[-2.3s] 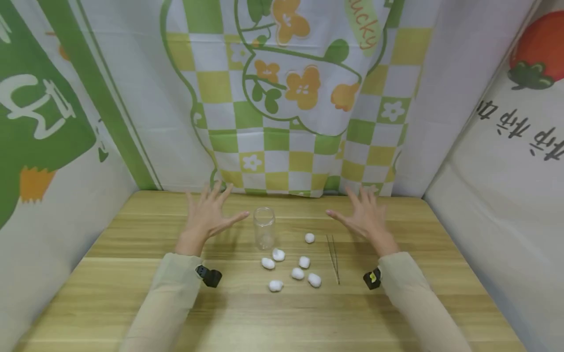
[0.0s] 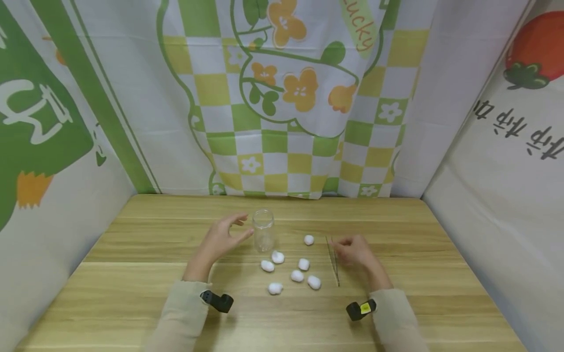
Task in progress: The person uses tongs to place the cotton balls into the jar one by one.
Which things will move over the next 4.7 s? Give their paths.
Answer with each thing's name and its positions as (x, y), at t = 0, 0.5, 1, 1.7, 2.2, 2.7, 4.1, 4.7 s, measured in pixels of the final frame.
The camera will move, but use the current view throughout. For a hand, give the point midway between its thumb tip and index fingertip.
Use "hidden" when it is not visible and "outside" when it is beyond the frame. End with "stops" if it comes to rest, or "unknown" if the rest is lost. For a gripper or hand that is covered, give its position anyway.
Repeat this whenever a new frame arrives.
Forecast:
left hand: (244, 222) (247, 224) (250, 226) (255, 224) stops
right hand: (325, 246) (326, 259) (324, 262) (324, 263) (325, 263) (325, 264) (325, 253) (320, 249)

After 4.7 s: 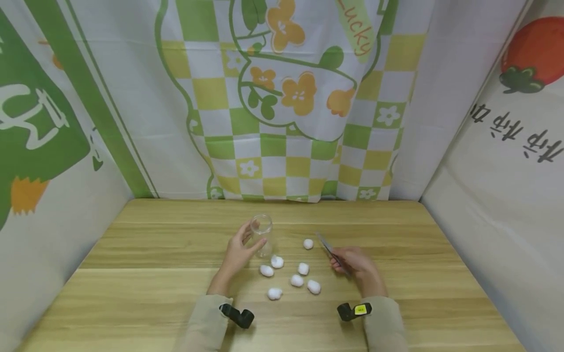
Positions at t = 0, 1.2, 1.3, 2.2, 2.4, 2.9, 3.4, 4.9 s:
metal tongs (tweezers): (333, 255) (328, 259) (328, 258) (326, 256) (324, 256) (321, 255) (320, 252) (306, 238)
white cotton ball: (308, 243) (308, 243) (308, 243) (306, 242) (306, 242) (304, 239) (304, 234) (288, 221)
right hand: (319, 253) (318, 258) (317, 258) (315, 256) (313, 256) (311, 256) (312, 251) (299, 242)

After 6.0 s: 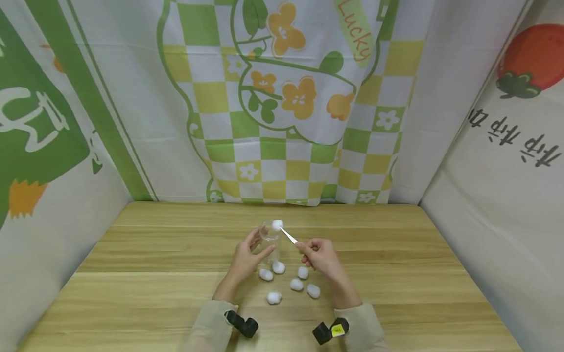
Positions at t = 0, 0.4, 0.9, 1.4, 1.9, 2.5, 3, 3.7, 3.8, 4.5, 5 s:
metal tongs (tweezers): (296, 242) (293, 244) (293, 244) (296, 243) (307, 241) (314, 242) (316, 247) (321, 256) (323, 258) (329, 268) (329, 272)
white cotton ball: (278, 225) (274, 228) (274, 252) stops
right hand: (291, 247) (287, 250) (286, 250) (290, 248) (296, 244) (303, 245) (307, 249) (313, 258) (316, 260) (324, 270) (325, 274)

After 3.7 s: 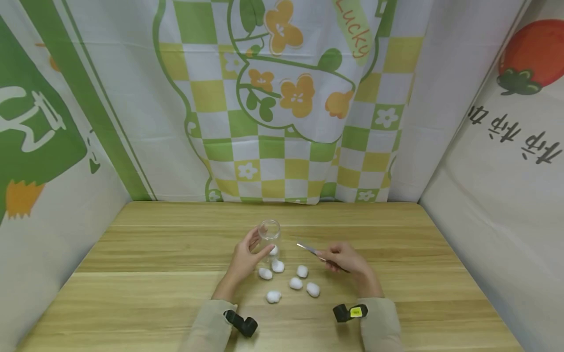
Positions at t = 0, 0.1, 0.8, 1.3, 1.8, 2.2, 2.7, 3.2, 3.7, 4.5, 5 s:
metal tongs (tweezers): (320, 255) (322, 257) (328, 267) (328, 270) (324, 273) (323, 273) (324, 271) (323, 265) (322, 259) (321, 254) (320, 250)
white cotton ball: (302, 271) (302, 271) (302, 271) (302, 271) (300, 273) (299, 273) (300, 269) (298, 260) (297, 253) (296, 243) (295, 239)
right hand: (313, 257) (315, 259) (323, 269) (324, 273) (320, 275) (319, 274) (319, 271) (317, 266) (317, 262) (313, 255) (313, 253)

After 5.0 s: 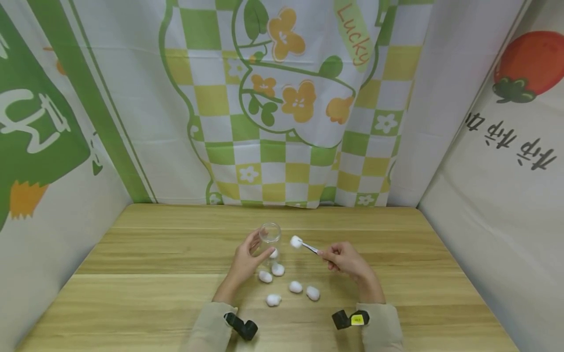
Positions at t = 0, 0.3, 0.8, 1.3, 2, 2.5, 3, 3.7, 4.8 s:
metal tongs (tweezers): (320, 253) (317, 250) (308, 244) (301, 244) (292, 246) (292, 247) (293, 247) (299, 247) (304, 263)
white cotton ball: (296, 242) (293, 235) (286, 228) (281, 226) (274, 229) (273, 230) (273, 233) hidden hidden
right hand: (314, 255) (311, 252) (301, 249) (293, 247) (285, 250) (284, 251) (286, 249) (292, 252) (299, 268)

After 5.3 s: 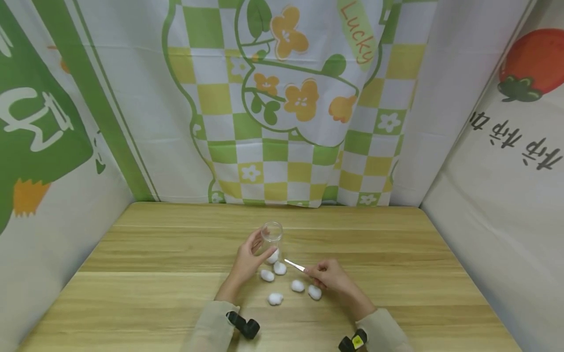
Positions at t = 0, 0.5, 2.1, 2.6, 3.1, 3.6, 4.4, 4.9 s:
metal tongs (tweezers): (305, 270) (305, 272) (300, 275) (304, 275) (306, 272) (310, 267) (315, 256) (315, 251)
white cotton ball: (279, 268) (279, 268) (278, 268) (281, 268) (283, 265) (286, 259) (289, 247) (290, 240)
right hand: (300, 273) (300, 274) (296, 274) (299, 274) (302, 274) (306, 269) (310, 260) (310, 255)

